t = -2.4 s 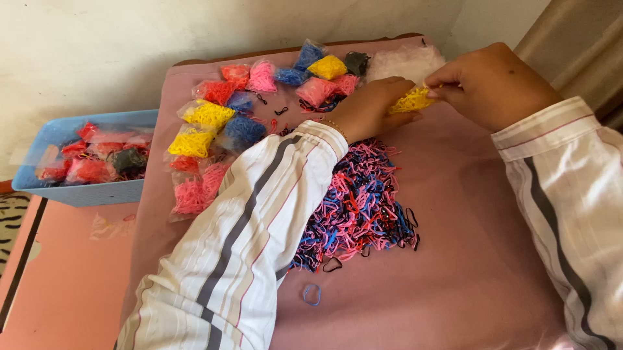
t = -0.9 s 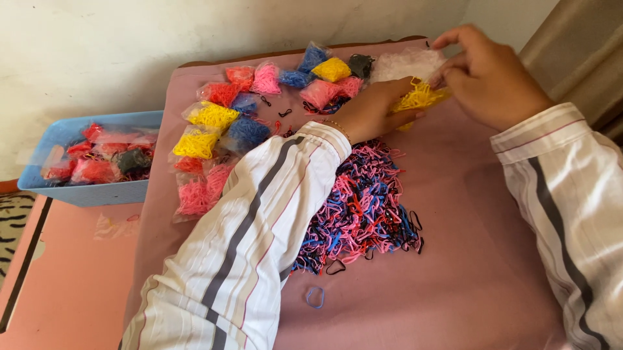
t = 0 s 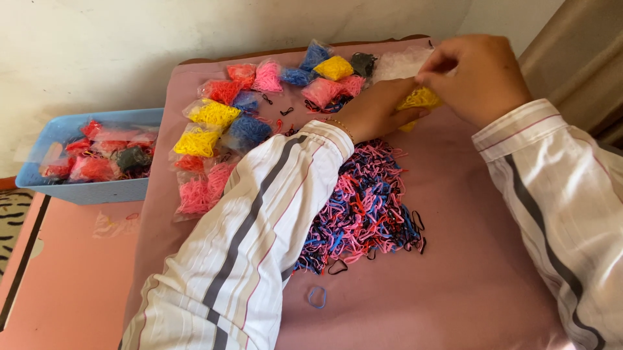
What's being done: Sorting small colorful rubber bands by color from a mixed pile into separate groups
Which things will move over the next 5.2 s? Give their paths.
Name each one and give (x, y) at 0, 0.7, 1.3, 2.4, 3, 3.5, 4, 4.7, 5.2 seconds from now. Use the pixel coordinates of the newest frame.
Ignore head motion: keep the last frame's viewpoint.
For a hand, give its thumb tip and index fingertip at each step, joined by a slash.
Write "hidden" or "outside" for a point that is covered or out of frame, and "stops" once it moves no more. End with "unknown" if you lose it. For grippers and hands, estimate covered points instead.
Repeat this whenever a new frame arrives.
small clear bag of yellow rubber bands: (420, 98) (415, 88) (412, 92) (403, 81) (402, 105) (407, 104) (414, 96) (423, 98) (429, 100)
left hand: (427, 112)/(427, 92) (426, 100)/(425, 80) (419, 120)/(422, 81) (420, 99)/(427, 36) (404, 91)/(425, 46) (406, 90)/(420, 63) (415, 96)/(422, 51) (402, 99)/(436, 62) (421, 107)/(431, 82)
right hand: (422, 75)/(423, 74) (434, 85)/(438, 74) (435, 75)/(421, 70) (410, 117)/(411, 61) (409, 110)/(409, 94) (432, 91)/(454, 42) (438, 81)/(441, 70) (414, 92)/(415, 100) (459, 66)/(464, 60)

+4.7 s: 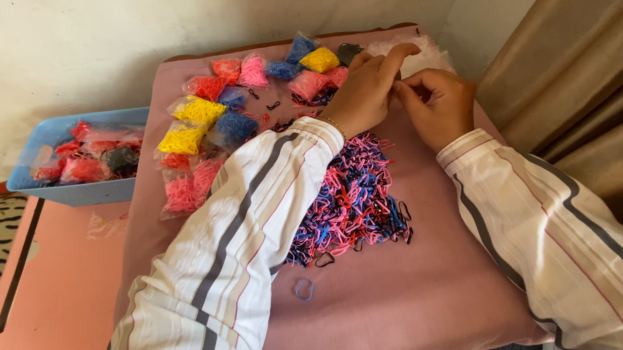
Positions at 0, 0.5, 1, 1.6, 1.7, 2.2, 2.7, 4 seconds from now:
small clear bag of yellow rubber bands: (405, 89) (411, 91) (399, 95) (397, 106) (399, 111) (404, 108) (394, 103) (396, 100)
left hand: (385, 91)/(417, 52) (402, 98)/(411, 72) (406, 73)/(388, 78) (397, 71)/(393, 83) (401, 78)/(398, 87) (410, 98)/(406, 95) (402, 72)/(395, 86) (399, 67)/(391, 76)
right hand: (397, 83)/(397, 91) (440, 55)/(446, 49) (432, 54)/(435, 37) (407, 77)/(416, 72) (406, 78)/(421, 72) (414, 68)/(430, 66) (405, 81)/(413, 80) (406, 79)/(409, 80)

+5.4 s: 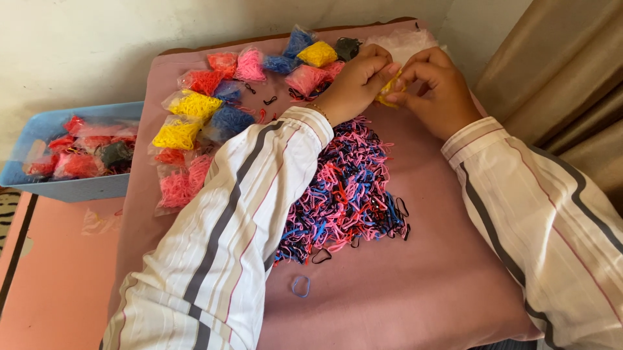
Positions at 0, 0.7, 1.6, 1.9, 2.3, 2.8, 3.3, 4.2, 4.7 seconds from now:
small clear bag of yellow rubber bands: (390, 91) (394, 77) (400, 68) (334, 8) (324, 25) (307, 52) stops
left hand: (398, 66)/(389, 80) (413, 92)/(386, 80) (403, 81)/(397, 77) (321, 28)/outside (317, 59)/(337, 25) unknown
right hand: (387, 96)/(398, 89) (409, 89)/(413, 83) (405, 72)/(426, 58) (419, 71)/(427, 58) (412, 80)/(418, 67) (369, 110)/(369, 96) (354, 124)/(339, 122) (345, 154)/(325, 135) (345, 162)/(317, 143)

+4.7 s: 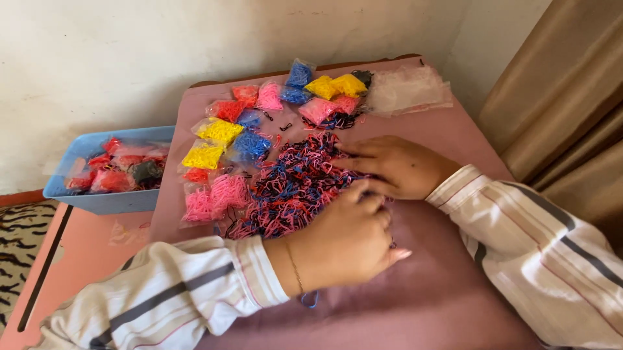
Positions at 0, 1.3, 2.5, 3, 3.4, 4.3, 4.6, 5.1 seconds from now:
left hand: (409, 257)/(381, 234) (381, 193)/(375, 165) (354, 161)/(364, 163) (350, 156)/(357, 156) (367, 155)/(360, 162) (356, 168)/(366, 172) (369, 167)/(357, 167) (360, 153)/(360, 143)
right hand: (357, 182)/(331, 164) (385, 149)/(377, 150) (373, 149)/(368, 143) (377, 146)/(374, 139) (380, 140)/(378, 135) (385, 175)/(360, 154) (377, 167)/(372, 161) (380, 146)/(378, 136)

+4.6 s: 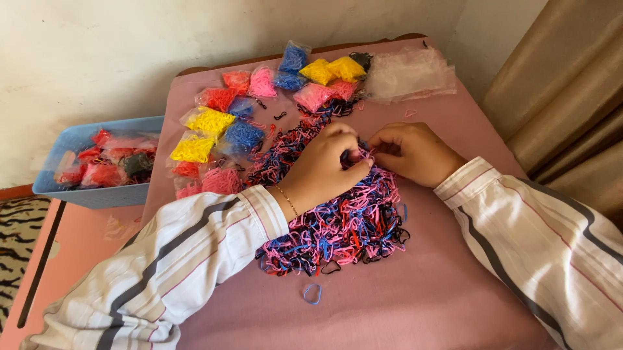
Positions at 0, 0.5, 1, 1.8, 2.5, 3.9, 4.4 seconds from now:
clump of mixed-color rubber bands: (358, 155) (348, 142) (344, 141) (349, 141) (352, 148) (350, 146) (351, 142)
left hand: (366, 160)/(354, 159) (356, 145)/(357, 134) (349, 148)/(353, 125) (361, 142)/(357, 140) (362, 159)/(367, 139) (364, 151)/(362, 141) (361, 144)/(362, 142)
right hand: (374, 159)/(370, 152) (378, 137)/(375, 126) (377, 139)/(371, 119) (374, 143)/(373, 126) (395, 128)/(395, 119) (370, 148)/(369, 130) (373, 145)/(366, 131)

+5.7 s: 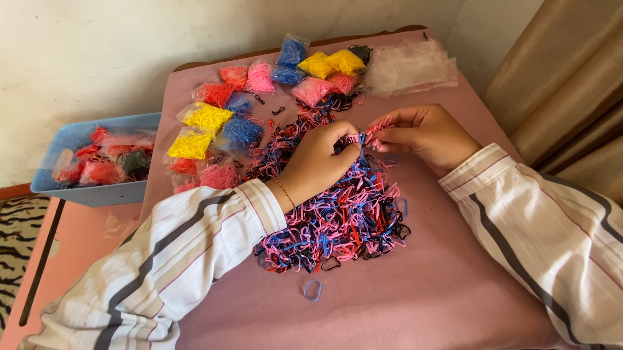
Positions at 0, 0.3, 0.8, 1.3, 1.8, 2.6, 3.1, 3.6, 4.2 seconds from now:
small bunch of pink rubber bands: (378, 132) (400, 116) (408, 118) (408, 118) (408, 118) (408, 118) (408, 118) (408, 118) hidden
clump of mixed-color rubber bands: (351, 141) (350, 141) (350, 143) (349, 143) (347, 139) (349, 129) (348, 120) (353, 129) (357, 137)
left hand: (355, 145)/(360, 144) (354, 145)/(356, 145) (340, 141)/(351, 155) (339, 141)/(351, 157) (337, 138)/(351, 146) (349, 125)/(359, 131) (347, 131)/(359, 120) (360, 143)/(368, 128) (368, 145)/(367, 134)
right hand: (376, 137)/(371, 124) (399, 118)/(395, 105) (426, 110)/(408, 95) (416, 113)/(410, 107) (417, 102)/(414, 96) (358, 183)/(351, 167) (374, 160)/(360, 155) (370, 175)/(357, 172) (369, 138)/(366, 124)

